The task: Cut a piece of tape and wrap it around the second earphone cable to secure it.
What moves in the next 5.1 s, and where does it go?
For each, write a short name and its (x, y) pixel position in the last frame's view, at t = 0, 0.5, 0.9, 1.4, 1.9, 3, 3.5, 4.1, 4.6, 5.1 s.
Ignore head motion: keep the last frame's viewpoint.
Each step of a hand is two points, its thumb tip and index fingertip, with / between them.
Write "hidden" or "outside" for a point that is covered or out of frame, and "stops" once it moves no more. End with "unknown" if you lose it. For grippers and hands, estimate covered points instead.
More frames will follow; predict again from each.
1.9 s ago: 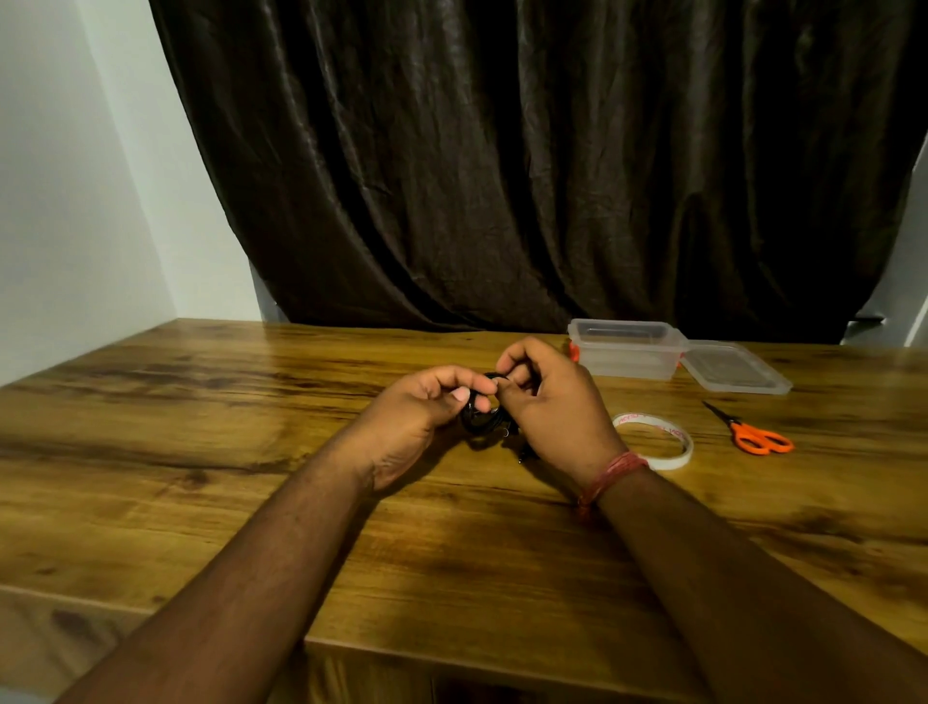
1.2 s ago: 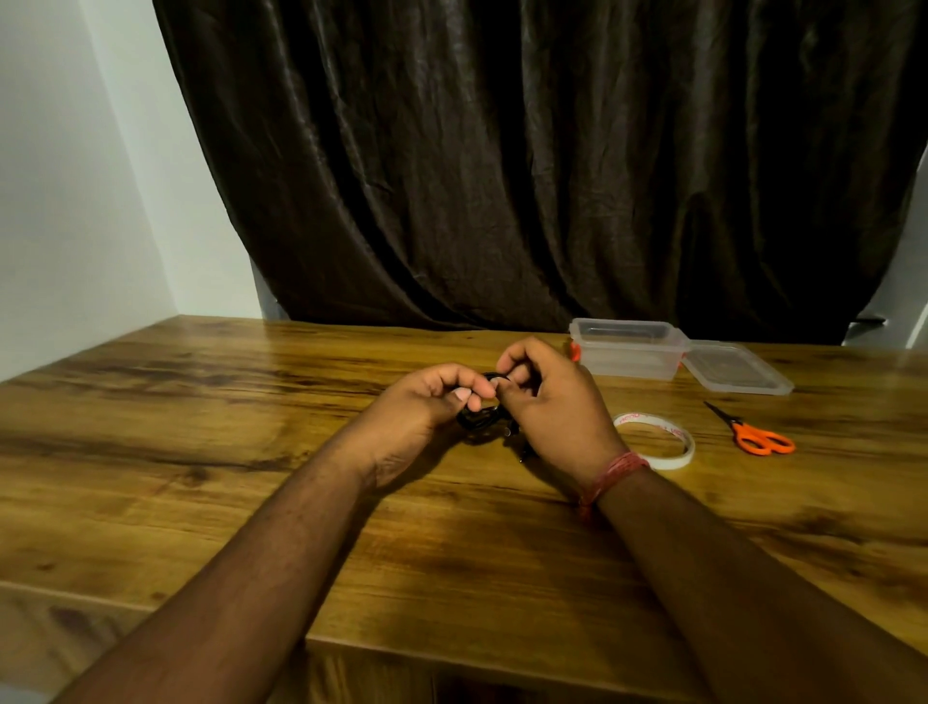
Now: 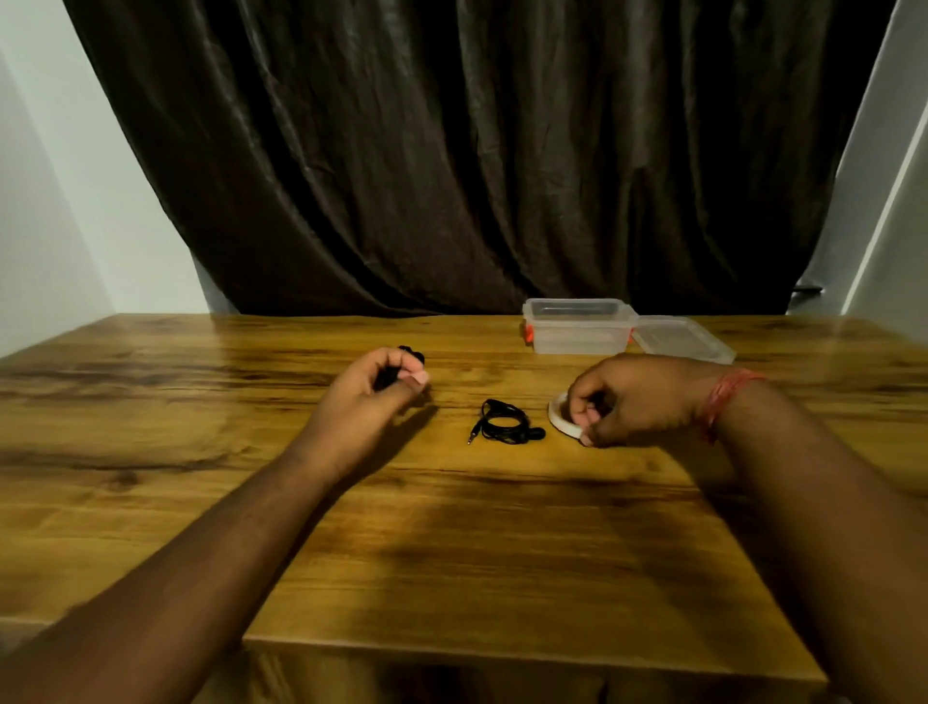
coiled black earphones: (403, 363) (433, 375) (428, 371) (441, 386) (434, 389) (437, 390) (436, 392) (445, 410) stops
white tape roll: (577, 415) (468, 397) (476, 394) (470, 387) (459, 382) (455, 387) (443, 389) (445, 397) stops
left hand: (423, 377)/(427, 374) (476, 416)/(463, 378) (455, 396)/(457, 371) (464, 399)/(469, 397) (460, 391)/(468, 397) (457, 393)/(466, 402) (443, 411)/(462, 406) (442, 396)/(447, 415) (449, 390)/(450, 416) (443, 412)/(453, 420)
right hand: (576, 440)/(579, 430) (486, 424)/(477, 413) (510, 406)/(498, 405) (514, 379)/(495, 378) (498, 366)/(488, 371) (487, 384)/(476, 385) (485, 381)/(476, 383) stops

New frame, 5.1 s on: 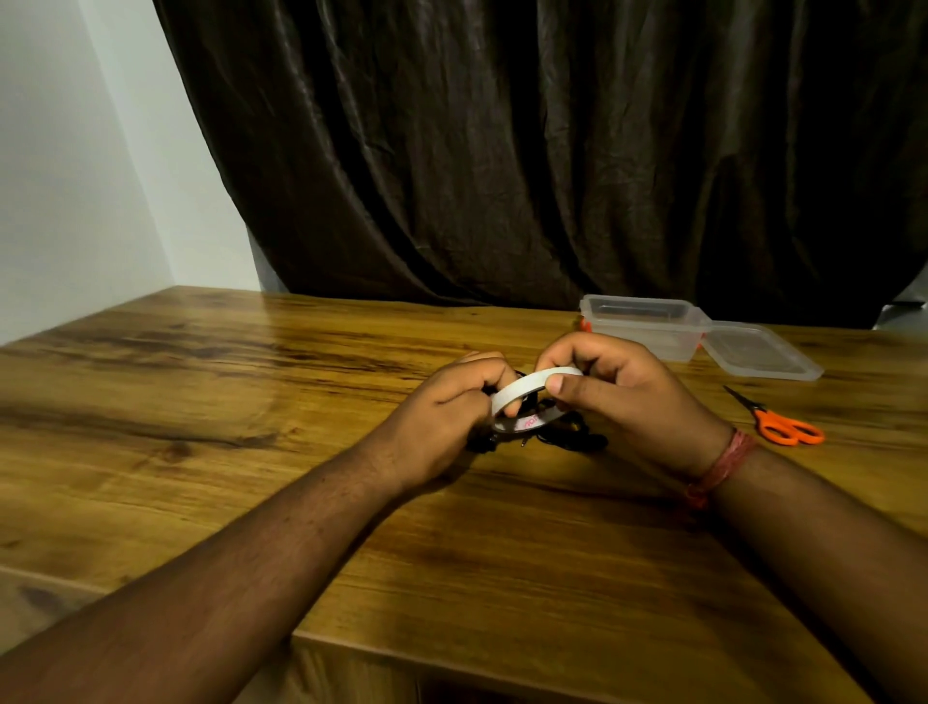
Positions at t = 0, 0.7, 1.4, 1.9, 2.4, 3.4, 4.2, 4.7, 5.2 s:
coiled black earphones: (500, 414) (486, 368) (481, 378) (476, 378) (476, 374) (481, 378) (466, 360) (448, 356) (433, 361)
white tape roll: (535, 399) (555, 375) (550, 373) (548, 374) (551, 373) (560, 367) (555, 360) (525, 372) (503, 369)
left hand: (503, 410)/(513, 419) (484, 363)/(502, 370) (504, 377)/(509, 381) (490, 374)/(495, 380) (506, 372)/(506, 375) (489, 361)/(499, 365) (447, 332)/(458, 338) (429, 330)/(439, 332) (417, 337)/(425, 336)
right hand: (546, 379)/(537, 383) (558, 373)/(549, 371) (542, 389)/(535, 379) (543, 390)/(536, 380) (546, 388)/(539, 378) (565, 352)/(574, 368) (595, 317)/(578, 364) (565, 369)/(552, 360) (753, 422)/(779, 423)

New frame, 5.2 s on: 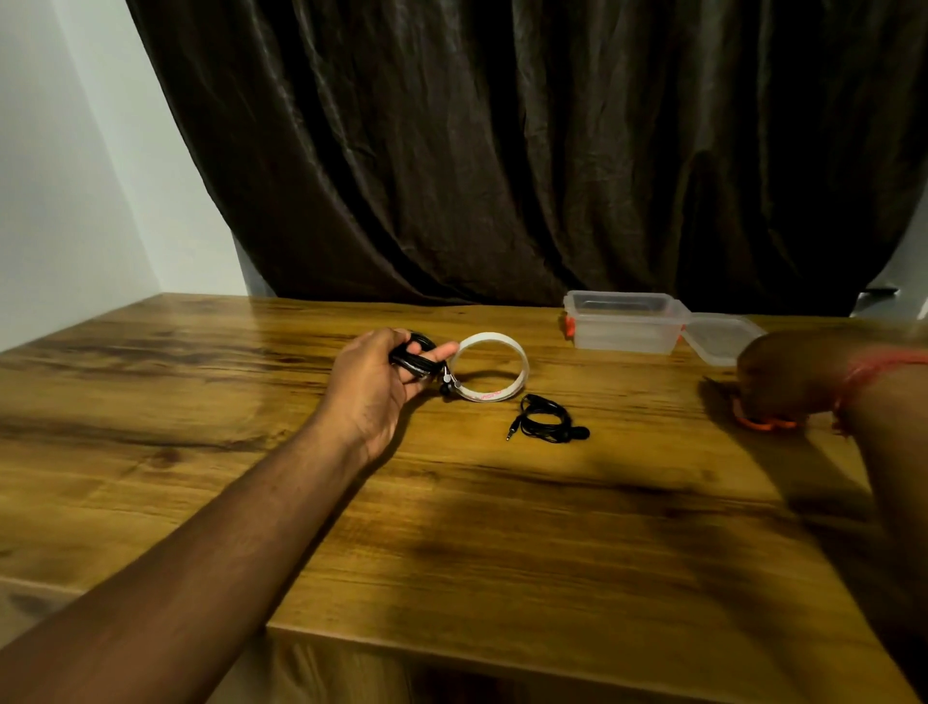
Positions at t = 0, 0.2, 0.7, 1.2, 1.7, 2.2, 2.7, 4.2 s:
coiled black earphones: (418, 360) (418, 360) (417, 360) (423, 361) (426, 360) (426, 360) (428, 360) (438, 357)
white tape roll: (487, 366) (490, 367) (489, 364) (493, 367) (495, 368) (496, 367) (498, 364) (512, 360)
orange-handled scissors: (757, 415) (757, 415) (708, 401) (625, 345) (614, 337) (566, 335) (497, 388) (485, 387)
left hand: (401, 337)/(410, 335) (402, 336)/(413, 337) (404, 338)/(412, 335) (405, 336)/(416, 336) (408, 336)/(418, 337) (409, 337)/(419, 337) (413, 336)/(423, 333) (421, 334)/(434, 336)
right hand: (730, 409)/(754, 410) (733, 416)/(743, 418) (696, 392)/(713, 402) (625, 373)/(612, 356) (607, 349)/(620, 352) (580, 344)/(573, 347) (519, 417)/(493, 380) (489, 394)/(447, 418)

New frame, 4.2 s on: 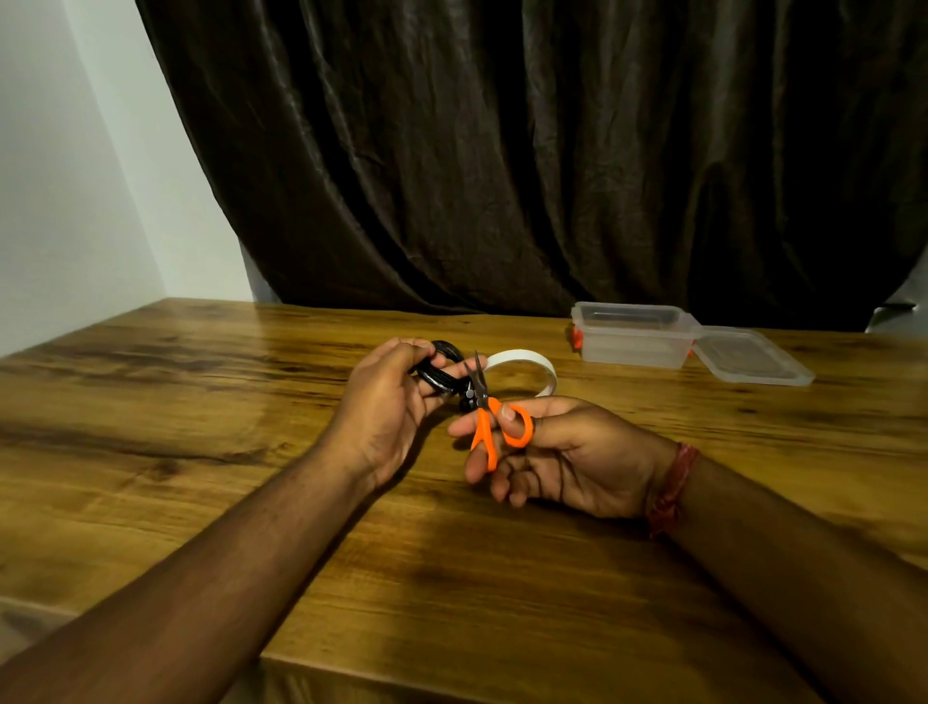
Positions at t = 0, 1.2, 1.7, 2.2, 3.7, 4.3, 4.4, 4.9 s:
coiled black earphones: (442, 372) (442, 375) (442, 376) (447, 377) (499, 426) (504, 418) stops
white tape roll: (518, 377) (514, 388) (515, 389) (518, 391) (681, 438) stops
orange-handled scissors: (490, 414) (593, 364) hidden hidden (749, 453) stops
small piece of clear tape: hidden hidden hidden hidden (498, 400) (511, 407) (513, 406) (519, 411)
left hand: (425, 348)/(439, 351) (425, 351)/(440, 354) (424, 351)/(439, 356) (426, 350)/(441, 357) (491, 388)/(497, 403) (496, 392)/(501, 408) (496, 390)/(500, 408) (500, 406)/(505, 416)
right hand: (494, 414)/(450, 436) (590, 393)/(592, 379) unknown

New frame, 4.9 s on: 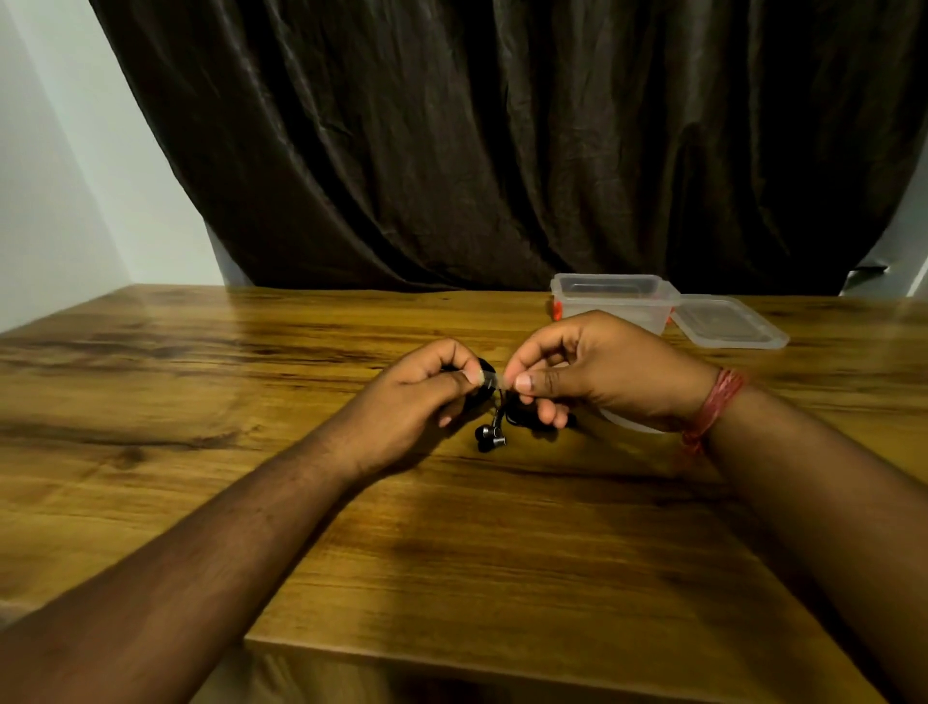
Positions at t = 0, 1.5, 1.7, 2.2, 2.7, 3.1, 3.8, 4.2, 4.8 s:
coiled black earphones: (483, 392) (479, 402) (482, 402) (476, 399) (497, 399) (489, 398) (478, 402) (476, 404) (465, 412)
small piece of clear tape: (494, 380) hidden hidden hidden (494, 336) (491, 334) hidden hidden hidden
left hand: (475, 375)/(480, 386) (470, 368)/(484, 372) (475, 370)/(488, 373) (472, 367)/(483, 371) (484, 372)/(500, 366) (473, 359)/(491, 359) (467, 358)/(478, 365) stops
right hand: (519, 385)/(508, 384) (503, 352)/(492, 347) (503, 354)/(494, 350) (497, 361)/(494, 356) (502, 338)/(491, 342) (502, 339)/(488, 338) (496, 366)/(491, 357) (494, 370)/(495, 357) (486, 390)/(484, 375)

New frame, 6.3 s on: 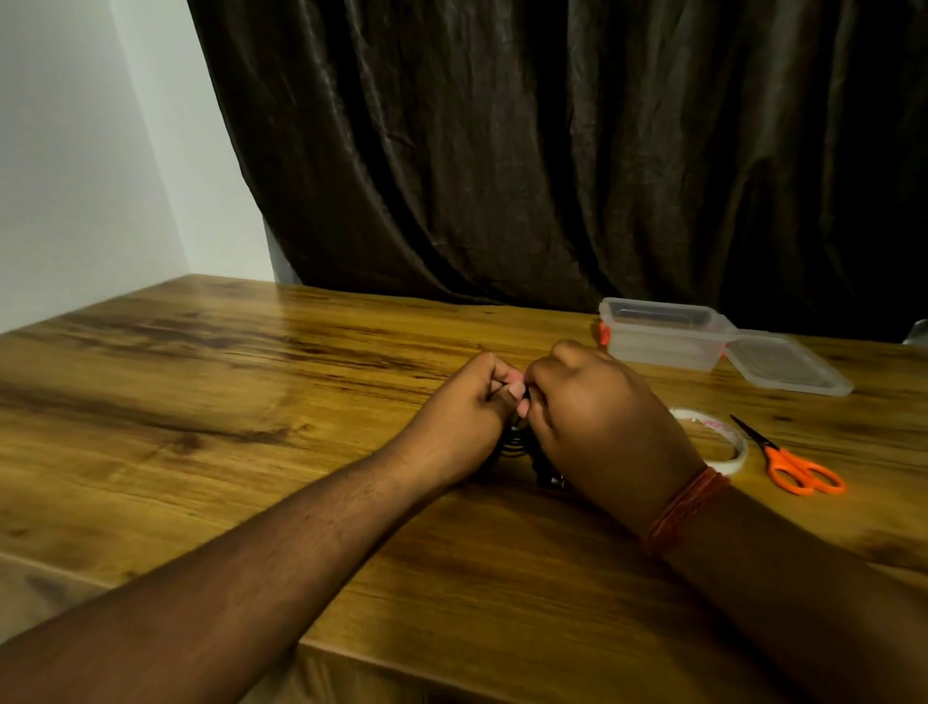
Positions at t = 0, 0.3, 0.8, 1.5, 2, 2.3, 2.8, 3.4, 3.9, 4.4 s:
coiled black earphones: (518, 434) (515, 434) (517, 432) (521, 423) (519, 420) (521, 419) (524, 420) (518, 410) (515, 425) (508, 435)
left hand: (522, 382)/(530, 392) (523, 383)/(529, 392) (523, 386)/(536, 372) (523, 384)/(535, 373) (520, 380)/(529, 380) (525, 375)/(533, 368) (525, 377)/(530, 384) (510, 369)/(515, 377) (505, 399)/(512, 390) (513, 395)/(521, 397)
right hand: (534, 405)/(539, 403) (532, 407)/(540, 407) (527, 401)/(527, 389) (526, 396)/(526, 388) (525, 399)/(529, 392) (529, 394)/(529, 386) (547, 383)/(542, 380) (570, 362)/(560, 355) (543, 391)/(542, 387) (522, 413)/(529, 406)

